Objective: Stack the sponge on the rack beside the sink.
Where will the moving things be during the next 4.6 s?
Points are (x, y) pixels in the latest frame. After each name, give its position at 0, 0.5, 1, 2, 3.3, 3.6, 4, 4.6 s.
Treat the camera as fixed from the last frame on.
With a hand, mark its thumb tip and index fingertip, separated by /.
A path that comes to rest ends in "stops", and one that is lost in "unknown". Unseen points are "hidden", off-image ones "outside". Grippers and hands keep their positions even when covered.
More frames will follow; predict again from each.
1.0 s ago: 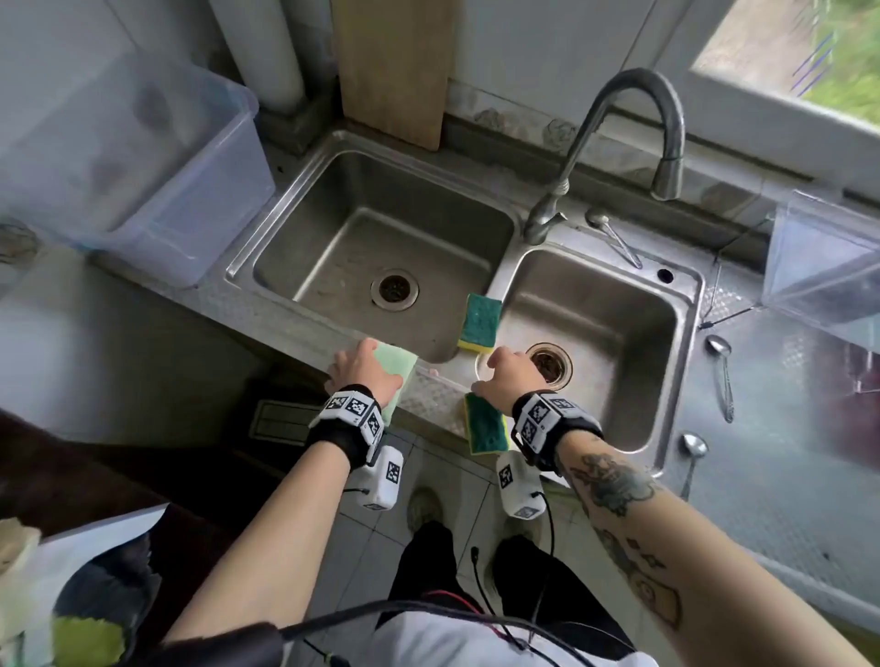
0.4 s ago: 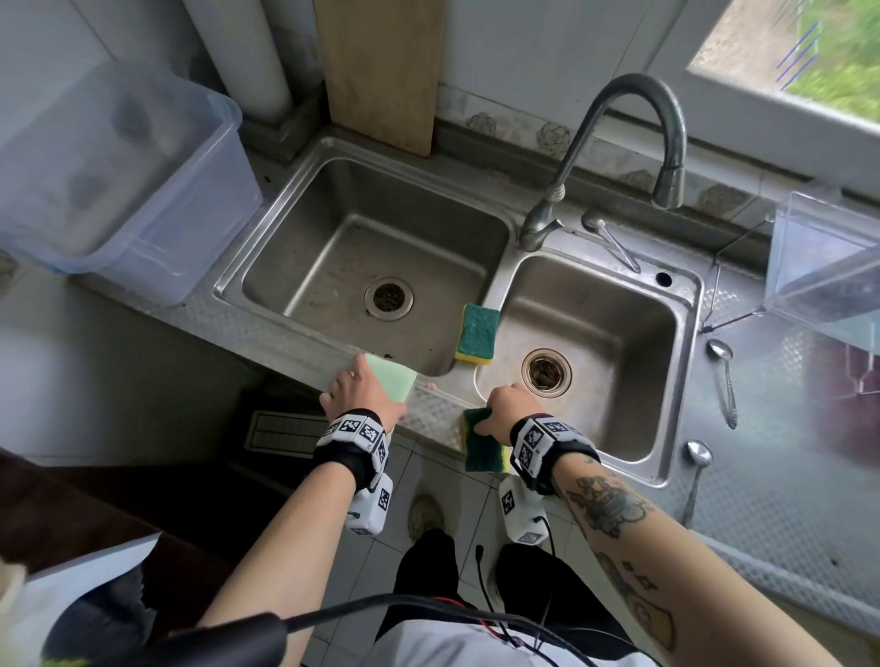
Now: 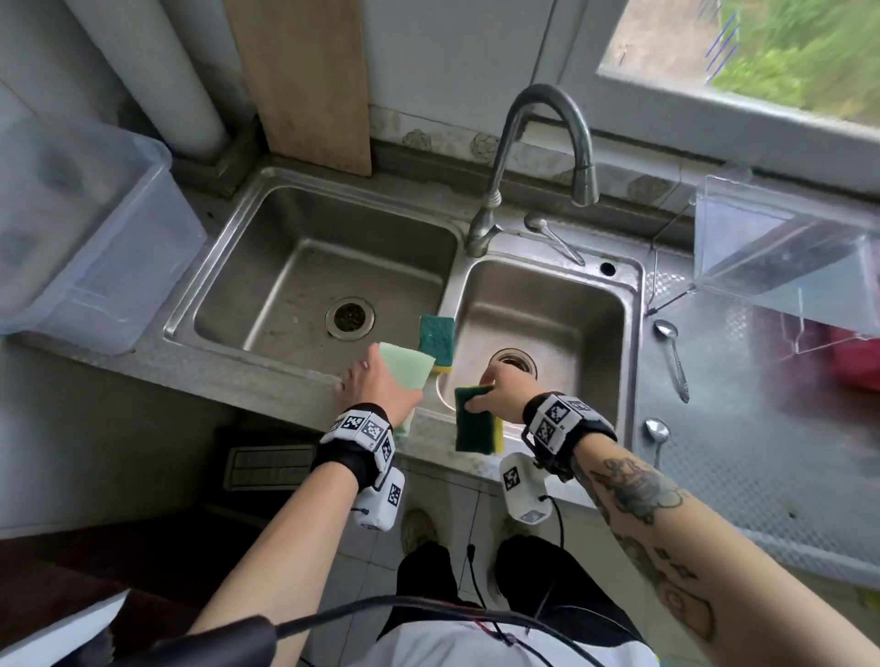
pale green sponge: (404, 374) (558, 314) (758, 220) (731, 233) stops
green and yellow sponge: (477, 419) (621, 328) (786, 230) (761, 186) (748, 204) (745, 203) (755, 198) (753, 206)
green and yellow sponge: (436, 341) (436, 341) (436, 341) (436, 341) (449, 329) (452, 321) (623, 271) (792, 183)
left hand: (421, 394)/(381, 354) (591, 323)/(543, 285) (656, 287)/(649, 274) (622, 281)/(618, 271) (468, 349)/(427, 324) (474, 340)/(433, 318) (640, 291)/(604, 255) (819, 209)/(764, 172)
right hand: (469, 403)/(482, 387) (626, 309)/(613, 306) (786, 216)/(777, 211) (767, 167)/(768, 172) (762, 172)/(764, 199) (760, 181)/(773, 196) (777, 185)/(792, 193) (792, 195)/(808, 188)

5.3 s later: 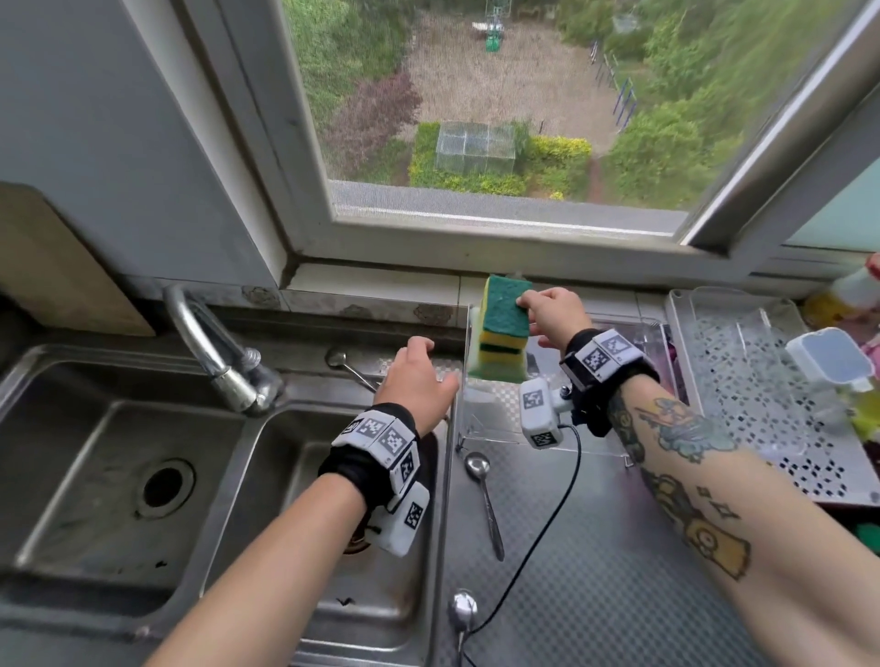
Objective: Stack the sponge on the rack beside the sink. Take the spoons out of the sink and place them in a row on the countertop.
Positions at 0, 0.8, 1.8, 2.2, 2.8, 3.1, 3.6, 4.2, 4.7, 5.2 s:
metal spoon: (353, 370) (353, 370) (355, 372) (365, 372) (415, 511) (423, 620) (441, 639) (461, 657) (511, 615) (611, 517)
metal spoon: (487, 501) (487, 501) (483, 490) (485, 486) (485, 570) (458, 652) (461, 652) (463, 649) (509, 608) (610, 513)
metal spoon: (461, 633) (461, 633) (461, 633) (461, 633) (461, 633) (461, 633) (461, 633) (466, 642) (507, 593) (606, 504)
left hand: (454, 371)/(431, 345) (408, 430)/(403, 422) (375, 379)/(371, 398) (384, 381)/(385, 398) (435, 548)/(417, 560) (440, 659)/(416, 665) outside outside (485, 655)/(475, 635) (432, 586)/(434, 589)
right hand: (520, 297)/(527, 300) (500, 424)/(506, 433) (483, 500)/(488, 499) (483, 499)/(489, 500) (477, 577)/(485, 581) (453, 658)/(461, 666) (455, 659)/outside (463, 661)/(460, 663) (508, 611)/(513, 628) (609, 515)/(607, 520)

